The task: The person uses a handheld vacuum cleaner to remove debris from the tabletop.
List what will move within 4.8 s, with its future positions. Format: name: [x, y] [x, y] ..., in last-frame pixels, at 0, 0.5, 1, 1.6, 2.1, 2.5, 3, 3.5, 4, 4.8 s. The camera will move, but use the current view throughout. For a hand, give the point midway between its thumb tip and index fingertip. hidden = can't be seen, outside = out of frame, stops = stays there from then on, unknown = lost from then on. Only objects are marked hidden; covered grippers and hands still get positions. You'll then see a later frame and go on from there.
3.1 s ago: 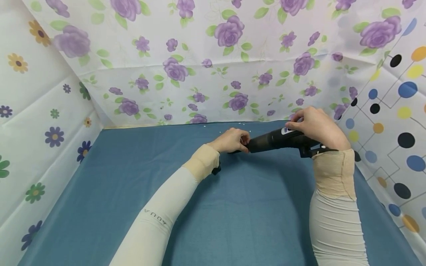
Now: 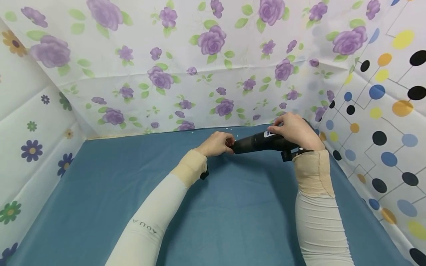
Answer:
left hand: [232, 149] [231, 148] [234, 146] [233, 147] [234, 144] [235, 145] [236, 145] [238, 146] [240, 147] [232, 139]

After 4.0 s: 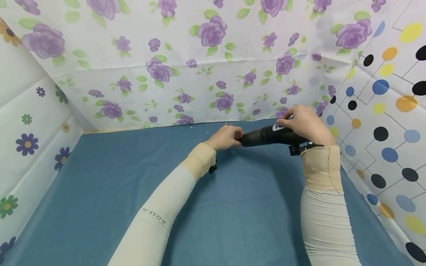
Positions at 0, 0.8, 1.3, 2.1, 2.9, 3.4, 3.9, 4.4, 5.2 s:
black handheld vacuum cleaner: [269, 135] [259, 130] [254, 129] [250, 129] [248, 129] [245, 129] [241, 127] [232, 126] [226, 125]
left hand: [240, 142] [232, 134] [227, 130] [221, 129] [220, 129] [218, 129] [214, 127] [207, 126] [203, 126]
right hand: [273, 123] [265, 121] [261, 119] [255, 119] [254, 119] [251, 119] [247, 118] [237, 117] [231, 118]

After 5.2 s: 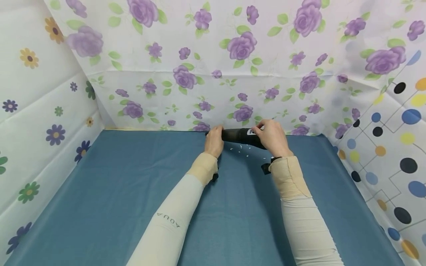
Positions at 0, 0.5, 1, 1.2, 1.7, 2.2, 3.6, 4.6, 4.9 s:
black handheld vacuum cleaner: [244, 136] [246, 137] [260, 138] [265, 139] [270, 142] [268, 142] [273, 141] [276, 141] [278, 141]
left hand: [220, 134] [221, 134] [231, 135] [236, 136] [241, 139] [239, 140] [246, 145] [248, 145] [251, 146]
right hand: [250, 129] [252, 129] [266, 130] [271, 131] [276, 134] [274, 134] [280, 131] [282, 131] [285, 132]

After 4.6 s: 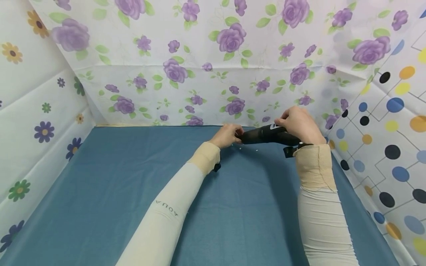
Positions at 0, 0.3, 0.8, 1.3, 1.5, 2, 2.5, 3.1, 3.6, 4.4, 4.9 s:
black handheld vacuum cleaner: [267, 134] [269, 134] [271, 134] [274, 135] [277, 135] [280, 137] [283, 137] [290, 137] [298, 139] [297, 139] [289, 137]
left hand: [240, 139] [243, 140] [244, 141] [247, 141] [249, 142] [253, 143] [255, 144] [262, 143] [270, 146] [269, 144] [259, 139]
right hand: [272, 124] [275, 124] [277, 125] [280, 124] [283, 125] [286, 125] [289, 127] [296, 124] [305, 127] [305, 128] [296, 126]

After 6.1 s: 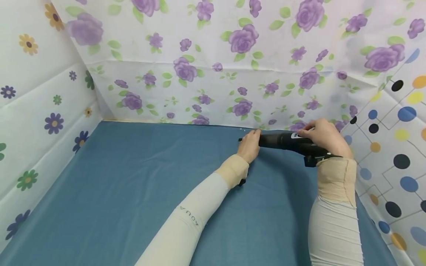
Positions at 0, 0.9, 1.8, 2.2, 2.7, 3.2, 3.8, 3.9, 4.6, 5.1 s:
black handheld vacuum cleaner: [288, 141] [287, 140] [296, 143] [299, 149] [297, 149] [293, 149] [291, 148] [291, 149] [297, 150] [296, 148]
left hand: [256, 139] [256, 137] [264, 139] [267, 142] [266, 144] [263, 142] [262, 141] [262, 141] [266, 141] unknown
right hand: [295, 132] [293, 131] [305, 133] [309, 140] [307, 140] [302, 141] [300, 141] [300, 142] [306, 142] [305, 142]

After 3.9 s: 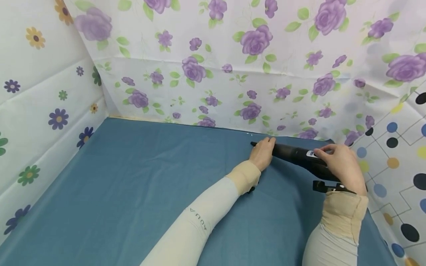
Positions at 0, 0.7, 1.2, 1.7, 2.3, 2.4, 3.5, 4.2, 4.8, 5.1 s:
black handheld vacuum cleaner: [301, 157] [307, 158] [306, 157] [304, 156] [293, 150] [293, 150] [313, 159] [310, 159] stops
right hand: [311, 151] [318, 152] [316, 151] [312, 150] [302, 144] [302, 144] [325, 154] [320, 154] stops

